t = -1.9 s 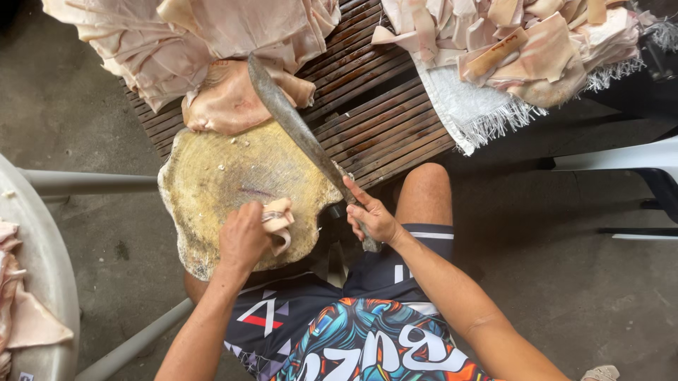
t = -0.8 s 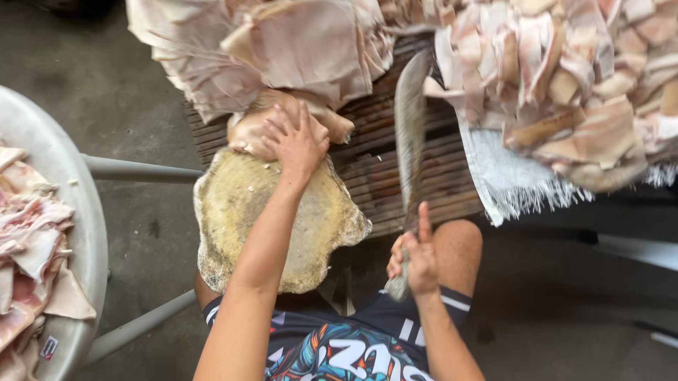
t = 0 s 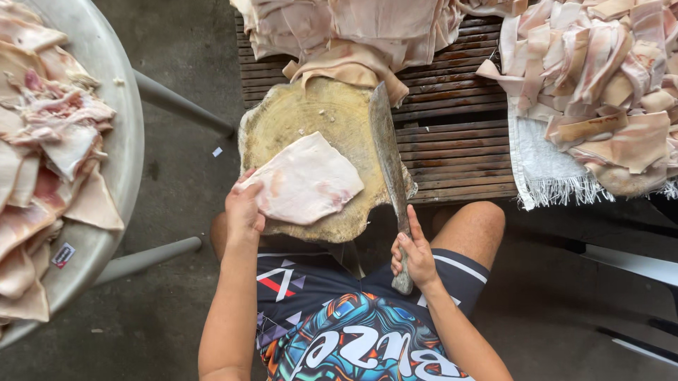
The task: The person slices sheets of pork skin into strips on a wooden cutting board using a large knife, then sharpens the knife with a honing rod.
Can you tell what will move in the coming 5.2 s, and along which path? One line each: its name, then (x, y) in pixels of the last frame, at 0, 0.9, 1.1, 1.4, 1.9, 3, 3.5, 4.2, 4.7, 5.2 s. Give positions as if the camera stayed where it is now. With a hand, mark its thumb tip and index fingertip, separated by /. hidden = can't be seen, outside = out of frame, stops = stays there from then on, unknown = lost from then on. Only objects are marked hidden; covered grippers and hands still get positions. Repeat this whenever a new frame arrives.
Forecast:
large knife: (392, 180) (374, 170) (332, 173) (363, 168) (362, 175) (367, 167) (368, 171) (367, 162) stops
broad sheet of pork skin: (304, 182) (301, 179) (297, 182) (301, 178) (301, 178) (309, 172) (306, 149) (324, 197) (327, 194) (330, 195)
small white scrap of fat: hidden hidden hidden hidden hidden hidden (287, 171) (287, 171) (287, 171) (299, 147)
left hand: (260, 176)/(256, 162) (293, 197)/(260, 174) (275, 200)/(228, 192) (306, 163)/(301, 154) (266, 142)/(273, 145) (269, 170)/(263, 159) (305, 191)/(312, 176) (320, 258)/(344, 232) (301, 161)/(283, 137) (336, 167)/(314, 140)
right hand: (400, 236)/(409, 205) (393, 236)/(396, 204) (373, 243)/(369, 215) (383, 240)/(384, 209) (382, 236)/(384, 206) (384, 219)/(386, 190) (388, 220)/(389, 191) (394, 217)/(393, 190) stops

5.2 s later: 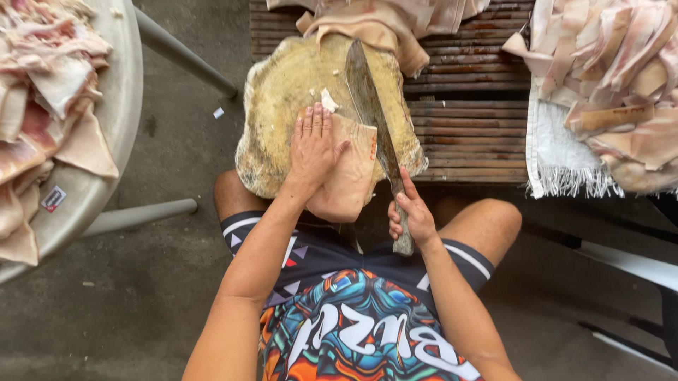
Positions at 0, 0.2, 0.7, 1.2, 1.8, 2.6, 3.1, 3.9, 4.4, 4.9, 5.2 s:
large knife: (379, 140) (379, 142) (378, 141) (381, 142) (379, 140) (378, 142) (373, 145) (490, 99) (341, 165) (341, 147) (411, 109)
broad sheet of pork skin: (341, 169) (341, 169) (341, 169) (341, 169) (332, 165) (333, 149) (307, 158) (311, 156) (310, 164) (321, 154) (321, 149)
left hand: (345, 144)/(325, 115) (330, 122)/(319, 97) (332, 114)/(321, 107) (281, 87)/(284, 86) (337, 238)/(356, 206) (345, 190)/(352, 160) (268, 148)/(266, 133) (274, 158)/(272, 143) (274, 155)/(269, 139) (290, 152)/(286, 143) (290, 153)/(286, 145)
right hand: (399, 200)/(402, 173) (399, 199)/(400, 172) (397, 200)/(399, 173) (400, 198)/(401, 171) (399, 199)/(401, 171) (398, 199)/(400, 171) (389, 203)/(390, 174) (422, 257)/(413, 242) (372, 218)/(371, 191) (364, 218)/(363, 189) (416, 257)/(436, 242)

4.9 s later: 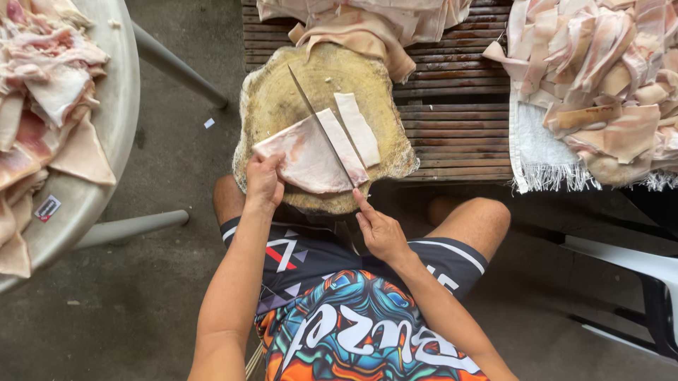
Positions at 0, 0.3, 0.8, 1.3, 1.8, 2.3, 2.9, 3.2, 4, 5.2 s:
large knife: (332, 146) (400, 106) (347, 156) (343, 140) (338, 142) (326, 135) (343, 151) (349, 137) hidden (331, 123)
broad sheet of pork skin: (311, 155) (312, 150) (308, 156) (297, 167) (326, 166) (321, 163) (318, 162) (319, 166) (319, 163) (316, 169)
left hand: (281, 153)/(276, 144) (281, 154)/(277, 146) (280, 154)/(277, 144) (271, 152)/(277, 128) (299, 162)/(292, 161) (297, 164)/(292, 158) (299, 160)/(300, 157) (302, 164)/(297, 160) (296, 172)/(299, 170) (294, 175)/(294, 174)
right hand: (356, 216)/(355, 187) (410, 250)/(429, 234) (372, 219)/(371, 192) (373, 203)/(372, 174) (368, 216)/(368, 185) (369, 226)/(366, 191) (368, 221)/(369, 193) (375, 209)/(377, 178) (363, 235)/(361, 211) (367, 241)/(364, 225)

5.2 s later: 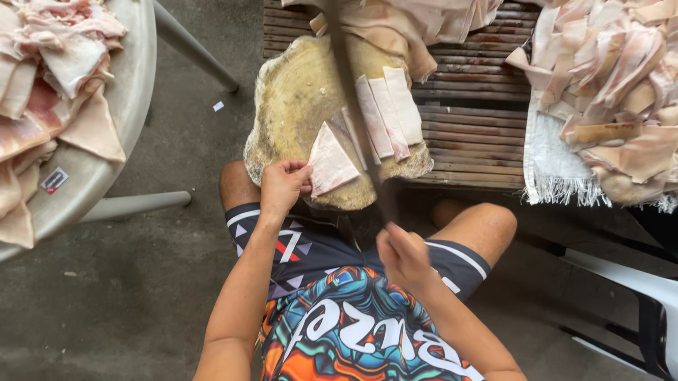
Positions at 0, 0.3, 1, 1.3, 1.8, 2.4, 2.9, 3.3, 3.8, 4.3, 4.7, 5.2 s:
large knife: (357, 116) (331, 147) (304, 146) (319, 164) (395, 119) (311, 156) (300, 156) (322, 181) (410, 115) (462, 124) (455, 125) (555, 134)
broad sheet of pork skin: (331, 162) (318, 161) (319, 174) (314, 178) (330, 162) (309, 167) (311, 184) (279, 161) hidden hidden hidden hidden
bunch of pale pork skin strips: (386, 115) (386, 115) (386, 115) (386, 115) (386, 115) (386, 115) (386, 115) (386, 115) (386, 115) (428, 125) (413, 113) (569, 84)
left hand: (308, 165)/(308, 164) (302, 163)/(304, 161) (278, 172)/(280, 173) (314, 176)/(305, 168) (324, 158)/(327, 155) (300, 173)/(299, 168) (314, 185)/(314, 181) (269, 163)/(270, 160) (362, 134)/(335, 128) (430, 120)/(374, 85) (367, 125)/(363, 95) (499, 103)/(490, 78)
right hand: (380, 240)/(380, 224) (370, 227)/(369, 198) (354, 243)/(349, 217) (353, 226)/(351, 198) (400, 198)/(410, 166) (353, 232)/(347, 201) (346, 230)/(341, 200) (372, 254)/(367, 228) (410, 194)/(424, 160) (437, 195)/(457, 167) (435, 201)/(454, 174) (490, 207)/(519, 188)

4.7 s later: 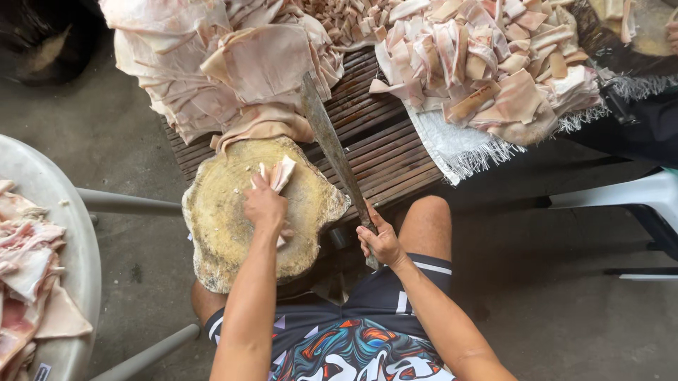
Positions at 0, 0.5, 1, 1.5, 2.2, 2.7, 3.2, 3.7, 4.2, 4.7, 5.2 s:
large knife: (337, 161) (412, 127) (428, 112) (377, 139) (251, 232) (248, 200) (264, 230) (270, 209) (249, 227) (244, 224) (292, 196)
bunch of pale pork skin strips: (278, 182) (337, 131) hidden hidden hidden hidden hidden hidden hidden hidden hidden
long band of pork skin: hidden hidden (252, 123) (215, 109) (261, 243) (256, 242) (237, 269) (254, 239) (260, 231) (260, 231) (272, 248)
left hand: (271, 199)/(256, 178) (348, 132)/(333, 117) (301, 121)/(297, 105) (195, 103)/(195, 93) (231, 268)/(232, 260) (237, 269)/(237, 261) (227, 263)/(229, 249) (244, 227)/(246, 216) (218, 233)/(216, 226) (216, 241)/(217, 235) (268, 215)/(235, 209)
right hand: (358, 229)/(362, 198) (398, 213)/(411, 184) (411, 196)/(422, 171) (386, 213)/(391, 182) (316, 284)/(300, 259) (321, 298)/(307, 279) (314, 270)/(299, 248) (321, 260)/(312, 234) (297, 279)/(285, 254) (302, 283)/(284, 263) (328, 258)/(323, 225)

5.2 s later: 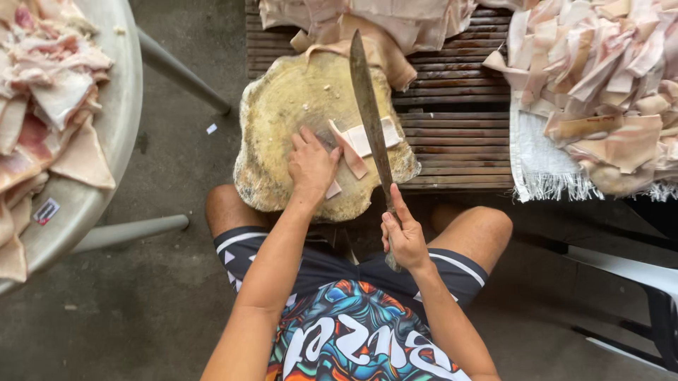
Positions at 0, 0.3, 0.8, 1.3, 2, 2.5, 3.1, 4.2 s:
large knife: (377, 143) (405, 137) (411, 127) (386, 131) (319, 161) (332, 160) (307, 172) (385, 134)
long band of pork skin: (329, 184) (340, 173) (292, 107) stops
short rectangle of pork skin: (371, 137) (371, 137) (371, 137) (333, 165) (311, 169) (317, 166) (302, 189) (318, 148)
narrow tan pork skin strip: (347, 149) (355, 148) (301, 88) stops
left hand: (336, 151)/(304, 129) (352, 133)/(331, 120) (353, 112)/(344, 97) (324, 159)/(320, 153) (269, 181)/(269, 179) (310, 163)/(303, 161) (288, 186)/(284, 190) (324, 167)/(296, 133)
right hand: (385, 219)/(394, 185) (402, 214)/(415, 184) (404, 208)/(419, 179) (392, 217)/(404, 186) (365, 236)/(358, 211) (370, 229)/(368, 199) (355, 242)/(347, 214) (393, 214)/(404, 182)

